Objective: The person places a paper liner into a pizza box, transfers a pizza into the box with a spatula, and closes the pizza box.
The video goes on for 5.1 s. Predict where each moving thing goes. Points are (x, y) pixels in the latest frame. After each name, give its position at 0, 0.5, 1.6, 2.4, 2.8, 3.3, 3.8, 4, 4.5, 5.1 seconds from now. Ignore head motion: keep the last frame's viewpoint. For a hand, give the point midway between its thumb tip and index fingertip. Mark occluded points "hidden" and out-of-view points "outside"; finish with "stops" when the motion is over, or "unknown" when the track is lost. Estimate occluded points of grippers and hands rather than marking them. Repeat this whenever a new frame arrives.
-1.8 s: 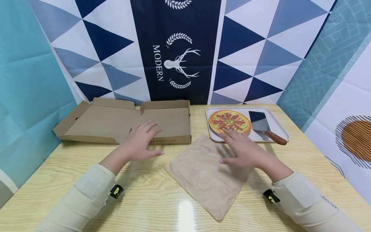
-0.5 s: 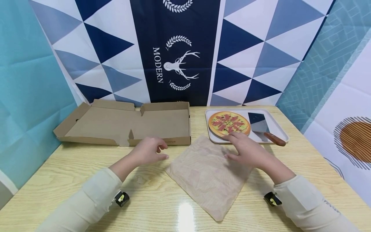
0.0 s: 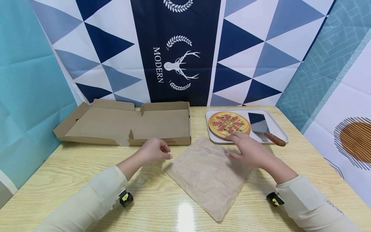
brown paper liner: (210, 174) (210, 174) (211, 172) (211, 172) (211, 172) (212, 169) (214, 174) (211, 168) (203, 147) (198, 128)
left hand: (177, 156) (178, 157) (183, 166) (183, 164) (186, 162) (186, 161) (186, 162) (184, 157) (177, 145) (174, 136)
right hand: (232, 146) (234, 145) (236, 146) (240, 143) (243, 143) (243, 142) (246, 144) (246, 144) (245, 140) (239, 130)

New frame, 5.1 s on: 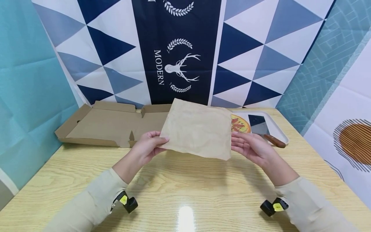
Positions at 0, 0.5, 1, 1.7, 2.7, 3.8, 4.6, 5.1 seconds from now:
brown paper liner: (198, 130) (200, 127) (202, 128) (198, 131) (187, 127) (172, 123) (167, 123) (165, 123)
left hand: (174, 138) (177, 135) (177, 135) (172, 127) (164, 126) (149, 125) (145, 124) (144, 125)
right hand: (239, 132) (236, 127) (237, 128) (234, 129) (227, 127) (216, 129) (206, 130) (201, 129)

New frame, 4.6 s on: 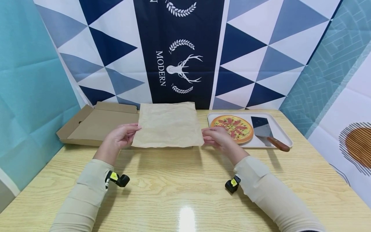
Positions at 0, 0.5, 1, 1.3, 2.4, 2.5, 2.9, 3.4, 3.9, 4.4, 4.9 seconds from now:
brown paper liner: (168, 124) (167, 125) (163, 125) (162, 124) (158, 124) (159, 123) (157, 122) (158, 120) (162, 122) (166, 123) (166, 124)
left hand: (146, 126) (145, 126) (142, 127) (141, 126) (139, 122) (139, 122) (139, 116) (144, 112) (150, 112) (152, 114) (149, 116)
right hand: (208, 132) (203, 131) (198, 131) stops

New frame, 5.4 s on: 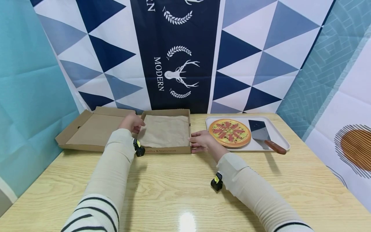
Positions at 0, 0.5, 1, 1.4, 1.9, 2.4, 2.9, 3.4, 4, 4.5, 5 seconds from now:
left hand: (148, 124) (151, 128) (150, 129) (150, 131) (150, 132) (156, 132) (162, 132) (168, 133) (174, 139) (183, 141) (189, 142)
right hand: (195, 137) (195, 137) (195, 137) (195, 137) (195, 136) (198, 134) (202, 135) (205, 137) (210, 141) (217, 139) (226, 137)

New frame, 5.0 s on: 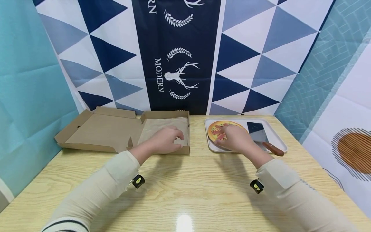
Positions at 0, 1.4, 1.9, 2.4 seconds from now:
left hand: (188, 143) (211, 144) (216, 148) (217, 144)
right hand: (224, 139) (263, 140) (270, 144) (274, 149)

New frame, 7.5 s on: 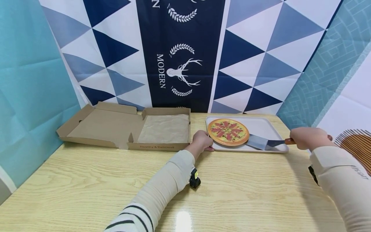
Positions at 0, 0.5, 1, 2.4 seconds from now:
metal spatula with wooden handle: hidden (269, 141) (264, 139) (251, 136)

